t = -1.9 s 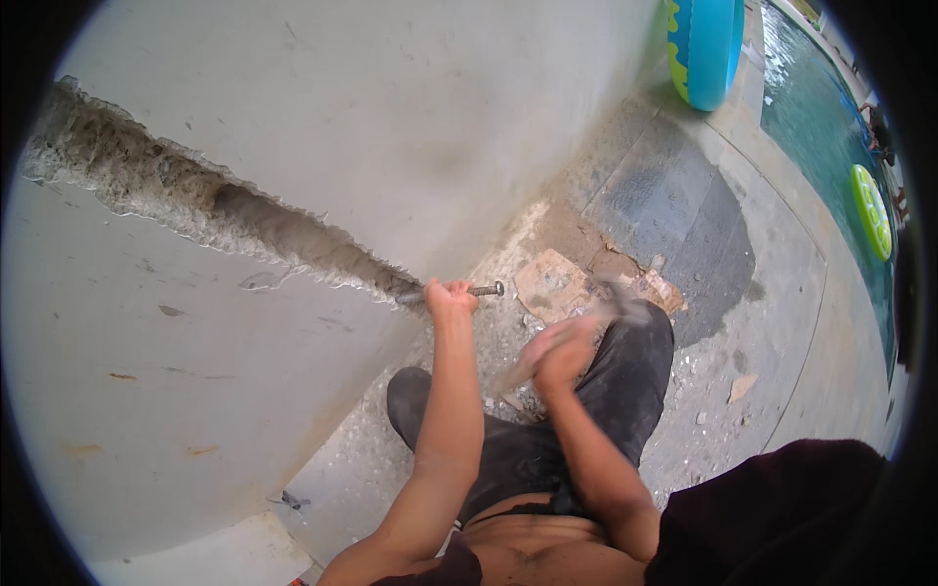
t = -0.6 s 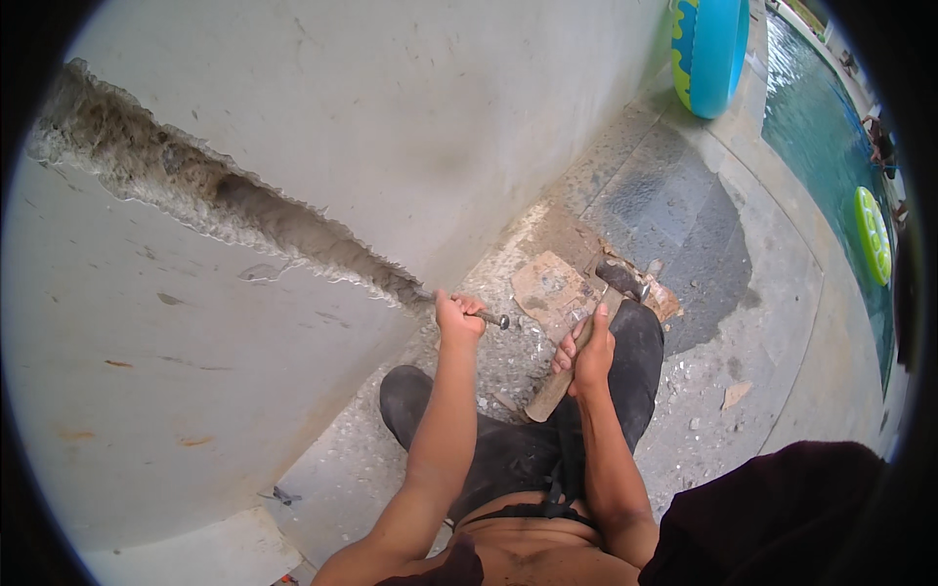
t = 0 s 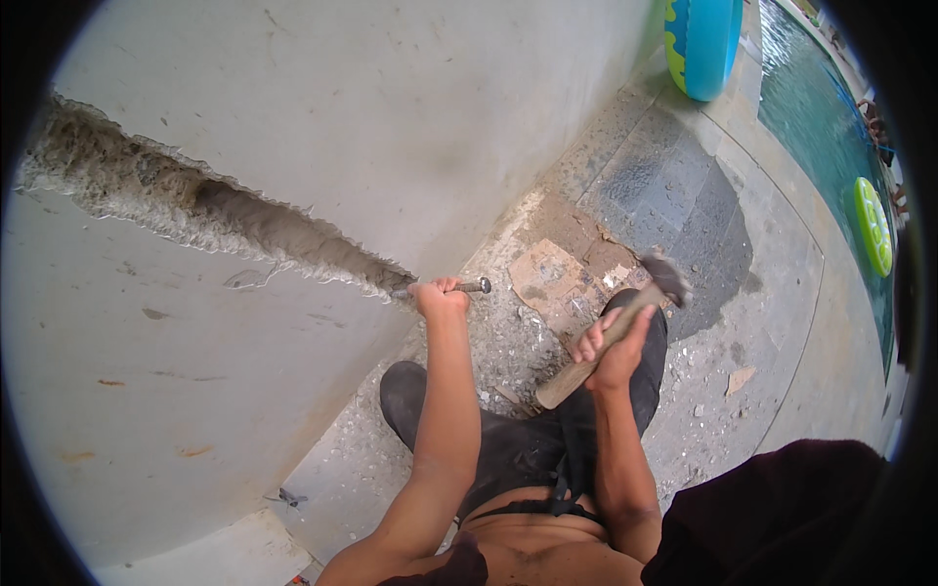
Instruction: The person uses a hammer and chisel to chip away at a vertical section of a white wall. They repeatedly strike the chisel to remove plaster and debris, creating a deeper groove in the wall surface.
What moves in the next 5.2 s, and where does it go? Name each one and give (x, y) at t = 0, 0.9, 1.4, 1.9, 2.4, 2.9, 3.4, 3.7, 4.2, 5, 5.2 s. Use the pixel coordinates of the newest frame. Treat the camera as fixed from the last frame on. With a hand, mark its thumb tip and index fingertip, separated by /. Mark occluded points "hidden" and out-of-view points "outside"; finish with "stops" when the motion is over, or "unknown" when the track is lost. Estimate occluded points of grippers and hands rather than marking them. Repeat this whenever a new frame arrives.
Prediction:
metal chisel: (444, 289) (436, 287) (462, 308) (435, 320) (434, 308) (433, 295) (459, 350) (456, 332) (441, 310) (437, 283) (446, 302)
club hammer with wooden handle: (627, 316) (513, 325) (587, 329) (517, 416) (522, 418) (497, 346) (548, 374) (565, 341) (566, 388) (507, 316) (542, 346)
left hand: (406, 287)/(429, 287) (407, 277)/(424, 282) (427, 290)/(444, 291) (417, 296)/(430, 302) (415, 286)/(427, 293) (412, 273)/(421, 280) (442, 333)/(455, 334) (434, 321)/(450, 315) (423, 293)/(439, 294) (427, 275)/(438, 276) (426, 292)/(436, 292)
right hand: (654, 311)/(612, 322) (518, 315)/(518, 346) (600, 320)/(571, 348) (521, 430)/(530, 402) (525, 420)/(529, 390) (512, 377)/(528, 346) (555, 392)/(566, 365) (578, 357)/(588, 332) (574, 398)/(572, 363) (517, 337)/(531, 306) (545, 362)/(552, 336)

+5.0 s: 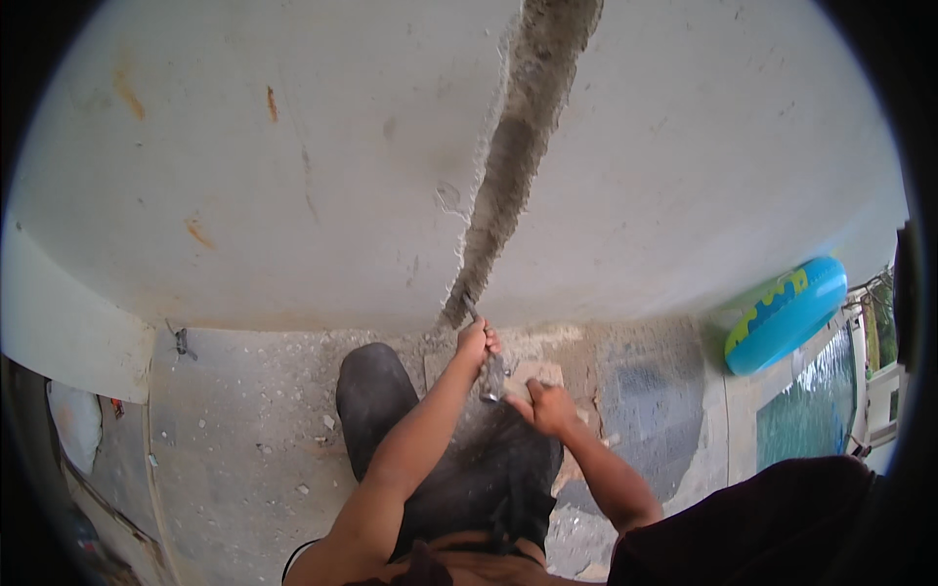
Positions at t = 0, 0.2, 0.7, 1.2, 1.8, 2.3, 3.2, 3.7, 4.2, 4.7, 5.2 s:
metal chisel: (479, 325) (472, 343) (480, 327) (486, 315) (496, 299) (489, 295) (466, 302) (481, 289) (475, 345) (471, 312) (478, 298)
club hammer with wooden handle: (513, 391) (522, 431) (541, 434) (581, 466) (532, 353) (570, 351) (510, 361) (584, 370) (551, 396) (560, 391) (558, 345)
left hand: (478, 314)/(485, 322) (465, 323)/(473, 330) (469, 306)/(479, 314) (472, 295)/(483, 303) (490, 292)/(488, 293) (483, 287)/(483, 284) (457, 287)/(471, 293) (475, 284)/(474, 284) (469, 328)/(479, 339) (463, 293)/(473, 301) (474, 292)/(478, 292)
right hand: (509, 410)/(532, 399) (516, 442)/(531, 429) (534, 451)/(548, 434) (543, 447)/(555, 433) (526, 363)/(527, 367) (550, 361)/(539, 372) (507, 383)/(512, 372) (540, 365)/(535, 376) (545, 400)/(536, 415) (553, 398)/(547, 408) (542, 357)/(536, 366)

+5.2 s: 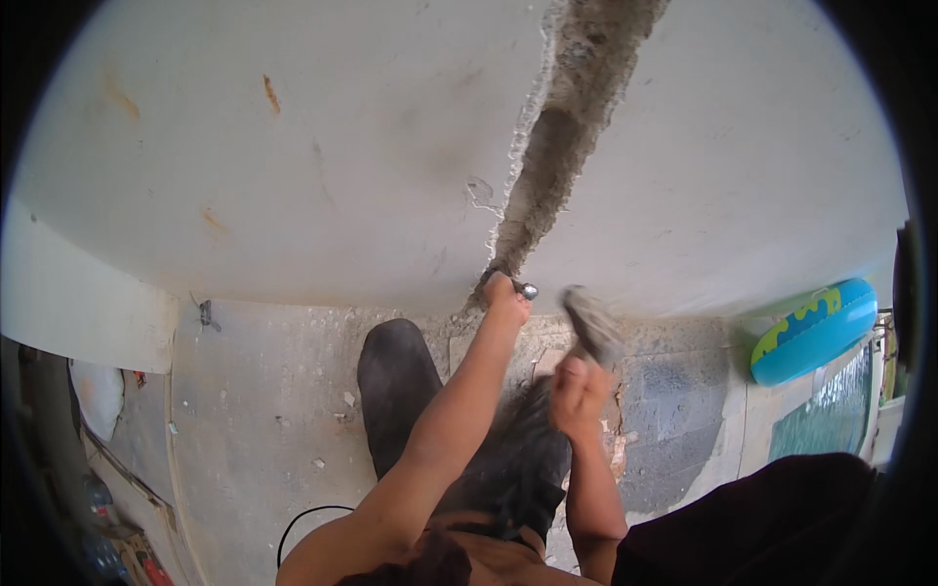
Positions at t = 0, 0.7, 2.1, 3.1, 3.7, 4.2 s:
metal chisel: (507, 283) (502, 322) (490, 288) (497, 298) (504, 281) (489, 301)
club hammer with wooden handle: (585, 349) (560, 384) (551, 364) (579, 396) (550, 342) (535, 362)
left hand: (503, 276)/(507, 277) (494, 303)/(503, 318) (480, 270)/(487, 280) (495, 284)/(501, 295) (501, 275)/(505, 276) (485, 282)/(495, 294)
right hand: (567, 361)/(560, 367) (552, 389)/(548, 398) (532, 370)/(541, 369) (575, 404)/(566, 411) (543, 343)/(548, 347) (534, 369)/(539, 371)

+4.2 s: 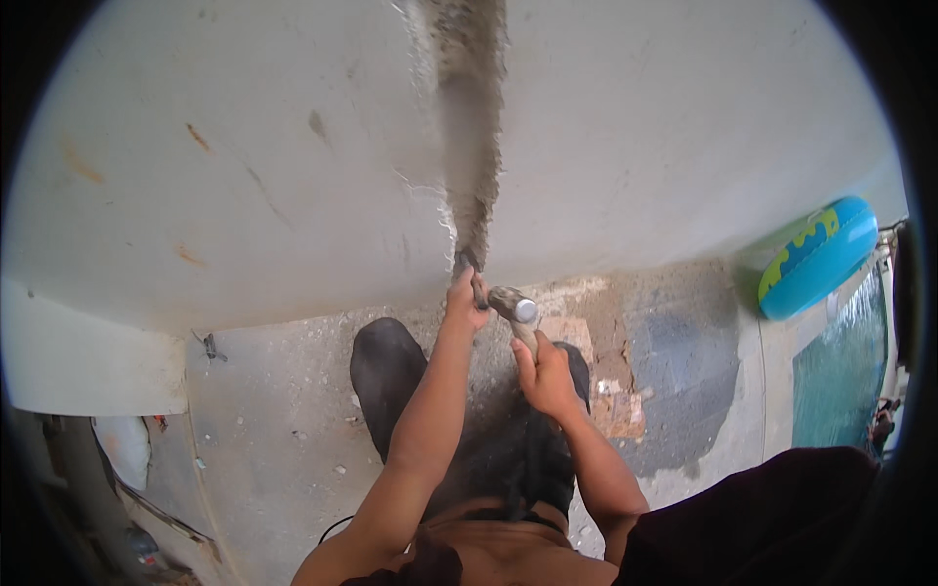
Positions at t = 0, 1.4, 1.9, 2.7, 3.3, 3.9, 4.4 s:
metal chisel: (475, 281) (497, 261) (489, 262) (481, 294) (481, 292) (470, 267) (480, 297)
club hammer with wooden handle: (523, 334) (595, 339) (573, 299) (558, 364) (577, 380) (518, 315) (532, 356)
left hand: (468, 264)/(479, 273) (492, 255)/(492, 252) (484, 256)/(489, 260) (475, 282)/(485, 292) (476, 282)/(484, 291) (464, 258)/(470, 264) (476, 291)/(484, 300)
right hand: (522, 341)/(529, 343) (538, 321)/(542, 324) (557, 309)/(553, 327) (551, 369)/(550, 387) (572, 384)/(567, 399) (522, 326)/(526, 343) (526, 362)/(531, 368)

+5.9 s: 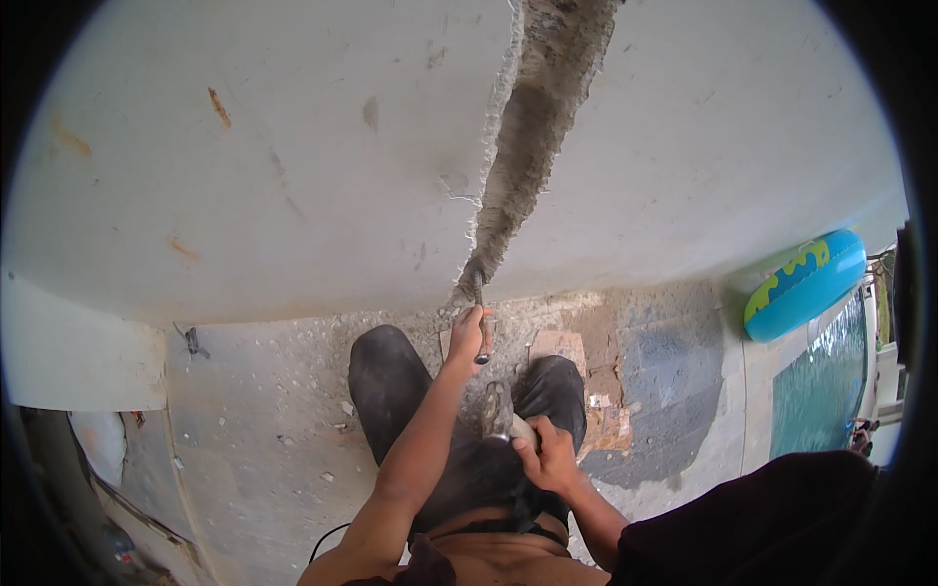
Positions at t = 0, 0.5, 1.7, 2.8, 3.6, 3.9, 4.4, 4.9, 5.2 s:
metal chisel: (481, 316) (480, 306) (493, 271) (486, 280) (481, 266) (480, 267) (484, 276) (486, 287) (473, 335)
club hammer with wooden handle: (520, 429) (506, 384) (535, 330) (579, 361) (585, 309) (554, 307) (517, 314) (545, 341) (560, 374)
left hand: (477, 306)/(490, 311) (477, 284)/(484, 294) (488, 265)/(495, 264) (483, 274)/(490, 277) (486, 264)/(487, 265) (487, 268)/(490, 268) (480, 268)/(490, 272) (478, 282)/(490, 292) (482, 331)/(491, 344)
right hand: (517, 441)/(527, 427) (501, 407)/(524, 389) (538, 340)/(541, 340) (573, 371)/(570, 377) (550, 321)/(551, 328) (538, 321)/(543, 318) (523, 325)/(532, 328) (538, 350)/(541, 357) (558, 381)/(555, 400)

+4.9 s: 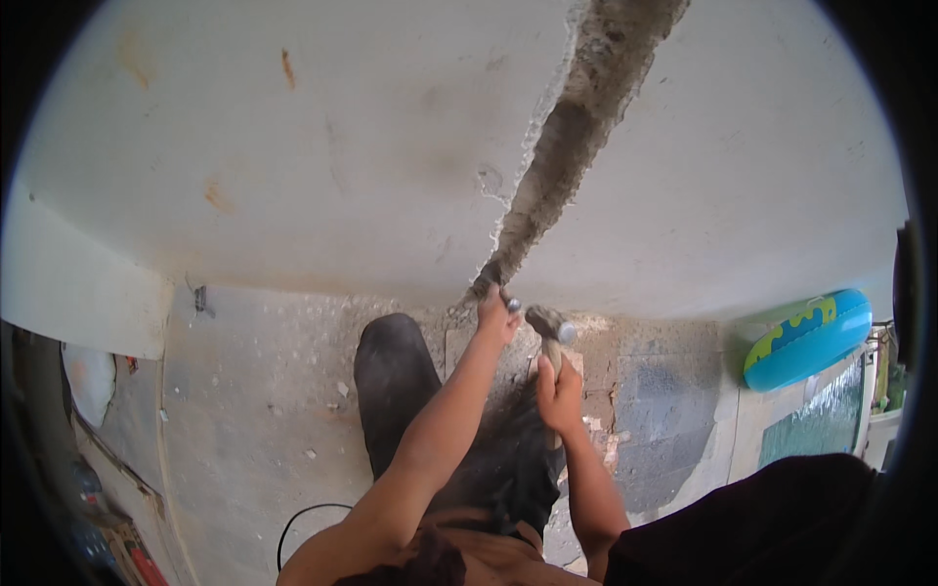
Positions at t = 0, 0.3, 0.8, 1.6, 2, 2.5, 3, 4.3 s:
metal chisel: (501, 293) (481, 338) (499, 309) (502, 290) (478, 313) (495, 312) (498, 301) (485, 301)
club hammer with wooden handle: (551, 353) (560, 388) (577, 398) (617, 401) (561, 381) (579, 407) (591, 426) (531, 433)
left hand: (494, 287)/(504, 299) (490, 336)/(497, 350) (496, 309)/(510, 310) (493, 287)/(504, 285) (474, 308)/(485, 308) (490, 310)/(503, 317) (491, 292)/(498, 294) (479, 289)/(487, 292)
right hand: (543, 361)/(545, 368) (558, 394)/(552, 413) (571, 405)/(564, 415) (594, 387)/(579, 389) (549, 380)/(545, 392) (576, 406)/(565, 420) (574, 405)/(564, 406) (520, 424)/(529, 405)

